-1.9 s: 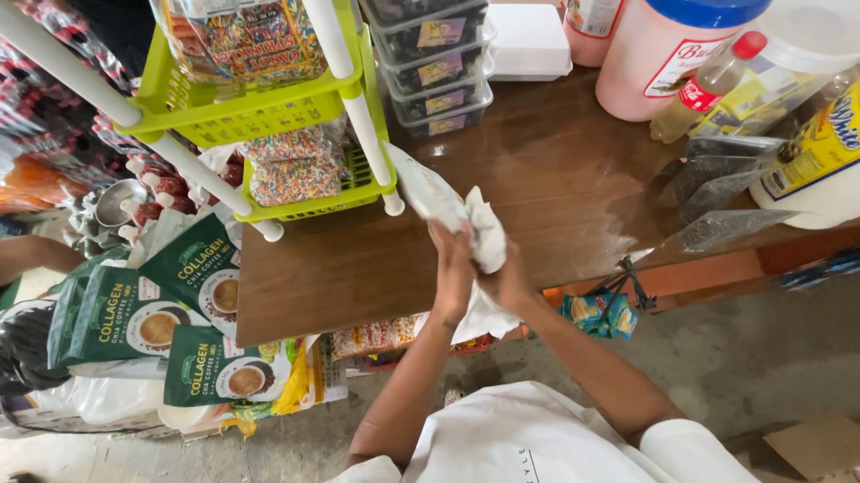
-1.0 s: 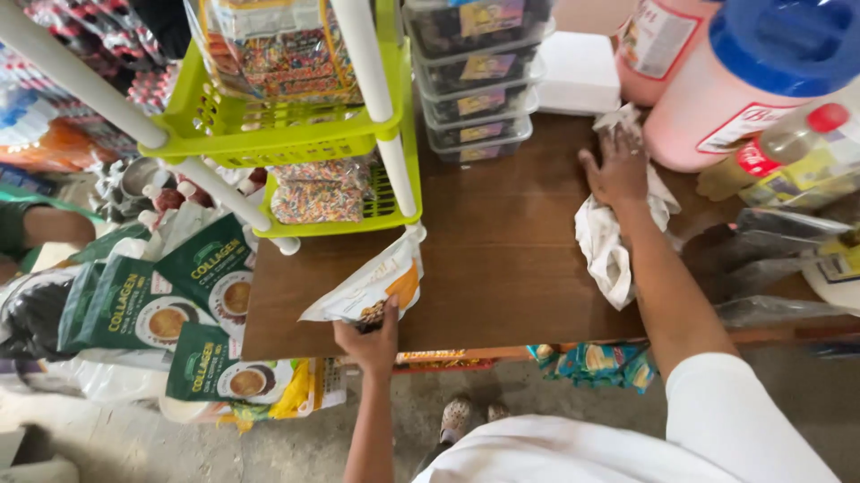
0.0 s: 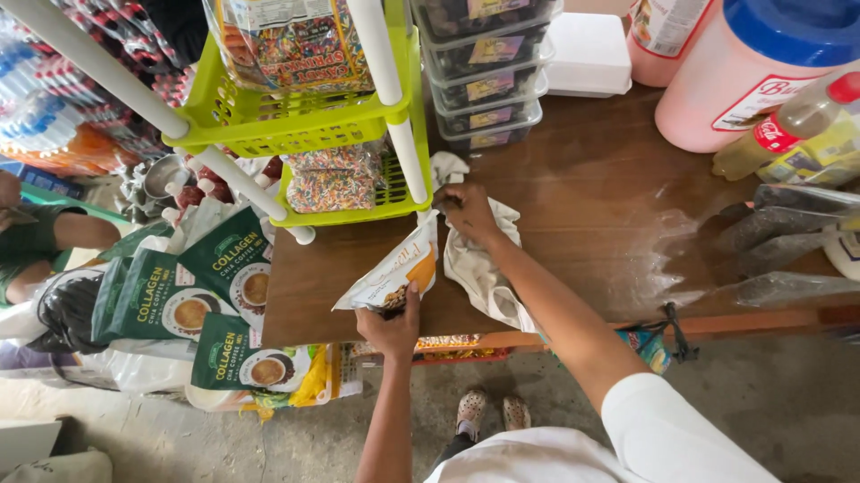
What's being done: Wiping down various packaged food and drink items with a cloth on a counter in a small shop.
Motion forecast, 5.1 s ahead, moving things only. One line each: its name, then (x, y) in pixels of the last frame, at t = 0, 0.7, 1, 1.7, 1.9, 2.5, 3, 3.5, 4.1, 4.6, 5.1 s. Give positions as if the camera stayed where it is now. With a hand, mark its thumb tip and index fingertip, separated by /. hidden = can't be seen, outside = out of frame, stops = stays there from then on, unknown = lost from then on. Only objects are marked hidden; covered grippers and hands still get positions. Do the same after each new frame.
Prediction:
white cloth: (481, 255) (553, 325) (582, 305) (579, 305) (577, 304) (583, 299) (578, 300) (642, 230) (472, 252) (440, 299) (408, 281)
white and orange Green Meal pouch: (396, 272) (498, 205) (621, 92) (658, 86) (668, 92) (649, 81) (615, 75) (618, 98) stops
green collagen coffee pouch: (234, 266) (234, 266) (234, 266) (234, 266) (234, 266) (234, 266) (234, 266) (234, 266) (234, 266) (214, 269) (338, 279)
left hand: (415, 284)/(380, 280) (498, 225)/(482, 212) (617, 126)/(600, 110) (660, 157)/(599, 119) (641, 150)/(606, 106) (632, 126)/(619, 92) (584, 112)/(585, 78) (442, 251)/(444, 216) (202, 352)/(191, 348) (199, 263)/(206, 269) (288, 302)/(295, 277)
right hand: (446, 205)/(435, 200) (569, 313)/(562, 318) (606, 290)/(597, 294) (605, 284)/(600, 294) (604, 284)/(598, 295) (609, 284)/(602, 291) (598, 278)/(592, 285) (577, 187)/(597, 157) (416, 267)/(419, 243) (417, 328)/(412, 323) (415, 291)/(425, 246)

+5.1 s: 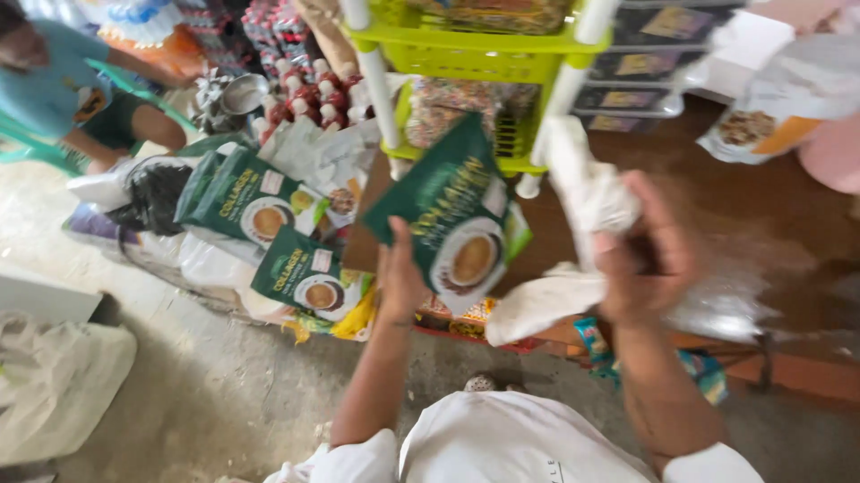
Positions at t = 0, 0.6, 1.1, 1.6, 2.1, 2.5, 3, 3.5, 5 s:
white cloth: (580, 228) (598, 232) (594, 237) (631, 273) (640, 192) (625, 290) (560, 254) (617, 259) (657, 387)
green collagen coffee pouch: (454, 219) (557, 224) (548, 229) (549, 229) (583, 248) (566, 275) (571, 265) (572, 263) (608, 258)
left hand: (403, 229)/(409, 208) (518, 212)/(551, 193) (502, 214)/(538, 197) (472, 207)/(513, 191) (529, 197)/(566, 193) (536, 196)/(571, 189) (542, 203)/(561, 196) (551, 187)/(579, 205) (562, 171)/(599, 157)
right hand: (591, 239)/(607, 196) (620, 192)/(604, 178) (610, 189)/(612, 154) (668, 259)/(667, 255) (663, 157)/(645, 131) (579, 296)/(580, 265) (540, 267)/(536, 241) (599, 239)/(602, 222) (675, 370)/(661, 342)

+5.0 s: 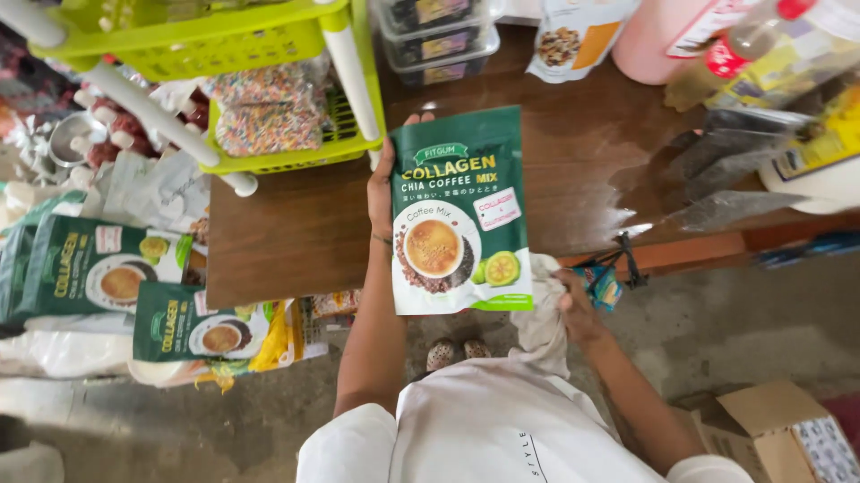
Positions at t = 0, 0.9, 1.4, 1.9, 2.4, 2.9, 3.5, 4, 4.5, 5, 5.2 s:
white cloth: (543, 315) (535, 213) (496, 184) (439, 192) (490, 222) (517, 156) (502, 231) (437, 237) (447, 284) (544, 237) (495, 212)
green collagen coffee pouch: (460, 212) (452, 183) (460, 191) (477, 163) (421, 187) (447, 195) (441, 215) (450, 204) (449, 212) (462, 197) (439, 199)
left hand: (386, 139)/(419, 116) (398, 153)/(416, 145) (405, 156)/(451, 140) (375, 154)/(415, 119) (416, 202)/(407, 182) (443, 212)/(435, 192) (431, 209)/(431, 194) (404, 191)/(437, 189) (393, 191)/(425, 184) (419, 197)/(437, 187) (437, 199)/(455, 190)
right hand: (551, 295)/(538, 274) (544, 189)/(550, 151) (489, 137)/(492, 110) (435, 214)/(442, 176) (497, 209)/(496, 184) (522, 144)/(535, 123) (520, 255)/(507, 228) (452, 257)/(415, 244) (455, 299)/(425, 297) (551, 229)/(554, 200) (497, 260)/(495, 231)

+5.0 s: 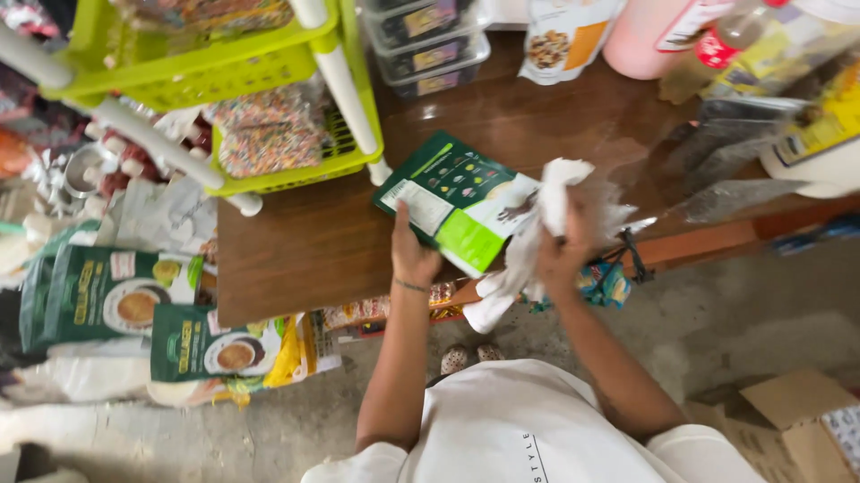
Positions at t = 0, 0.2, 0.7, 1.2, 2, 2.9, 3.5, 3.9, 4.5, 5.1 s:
white cloth: (540, 235) (489, 214) (467, 267) (479, 268) (507, 275) (450, 180) (485, 232) (520, 229) (594, 149) (547, 168)
green collagen coffee pouch: (457, 201) (435, 204) (433, 206) (441, 200) (457, 203) (409, 140) (462, 167) (466, 163) (480, 178) (444, 154)
left hand: (415, 204)/(432, 193) (432, 205)/(449, 194) (421, 204)/(439, 195) (438, 201)/(446, 194) (452, 208)/(451, 199) (403, 182)/(404, 157) (426, 209)/(415, 135) (446, 161)/(419, 111) (479, 248)/(426, 235) (485, 214)/(506, 192)
right hand: (546, 226)/(547, 198) (495, 261)/(490, 232) (493, 257)/(486, 246) (507, 242)/(499, 232) (523, 249)/(509, 236) (417, 210)/(415, 162) (459, 245)/(477, 196) (523, 160)/(530, 145) (660, 90)/(645, 60) (534, 175)/(542, 157)

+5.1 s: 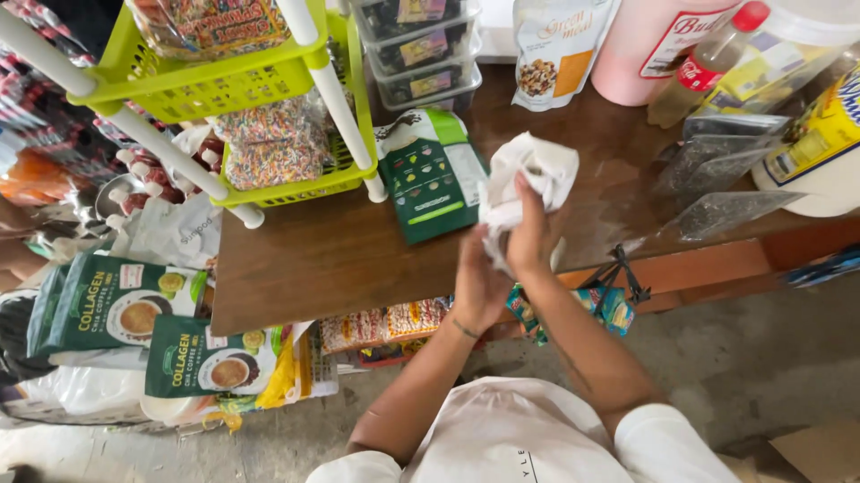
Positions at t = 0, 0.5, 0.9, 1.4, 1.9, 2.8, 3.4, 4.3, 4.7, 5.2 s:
white cloth: (527, 185) (554, 186) (542, 210) (544, 217) (499, 178) (524, 222) (521, 226) (506, 236) stops
green collagen coffee pouch: (430, 174) (430, 174) (435, 170) (444, 179) (450, 200) (463, 73) (453, 65) (445, 67) stops
left hand: (472, 230)/(494, 211) (516, 279)/(525, 224) (429, 239)/(409, 190) (401, 171)/(395, 165) (437, 192)/(450, 162) (453, 114)/(446, 99) (441, 113)/(429, 95) (165, 317)/(106, 321) (187, 369)/(130, 378) (169, 368)/(165, 366)
right hand: (515, 192)/(523, 176) (543, 193)/(575, 176) (532, 221)/(578, 180) (537, 223)/(533, 194) (475, 196)/(488, 167) (520, 241)/(520, 207) (518, 240)/(517, 209) (505, 245)/(507, 220) stops

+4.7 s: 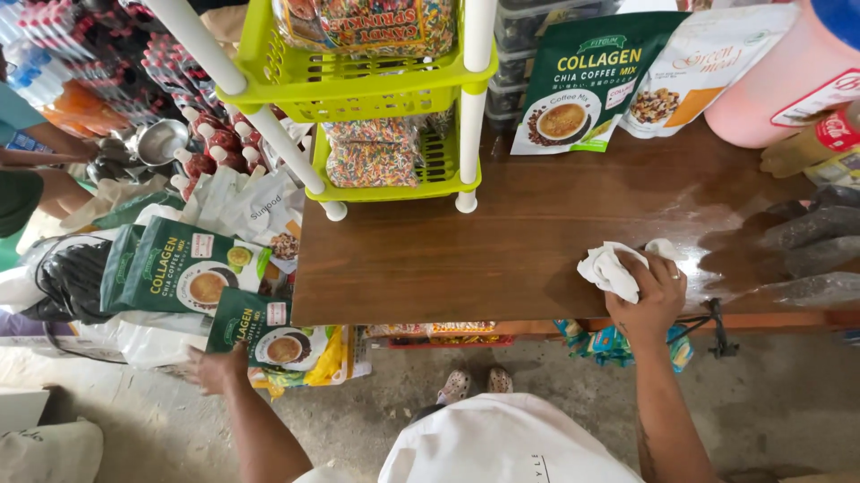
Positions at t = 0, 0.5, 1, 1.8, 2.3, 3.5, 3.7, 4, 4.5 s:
white cloth: (614, 268) (616, 267) (614, 261) (575, 203) (573, 191) (653, 152) (692, 187) (666, 167) (563, 226)
green collagen coffee pouch: (266, 333) (269, 328) (204, 299) (562, 221) (552, 234) (568, 212) (559, 199) (548, 187) (547, 172)
left hand: (246, 339)/(193, 342) (233, 339)/(227, 336) (157, 336)/(144, 328) (513, 198)/(534, 196) (506, 180)/(538, 170) (520, 160)/(567, 138) (490, 168)/(528, 130) (518, 175)/(525, 168) (511, 166)/(529, 167)
right hand: (612, 279)/(619, 254) (611, 278)/(619, 252) (611, 275)/(619, 247) (561, 226)/(579, 191) (553, 210)/(590, 158) (653, 137)/(678, 120) (753, 144)/(713, 124) (663, 159)/(656, 121) (550, 240)/(580, 198)

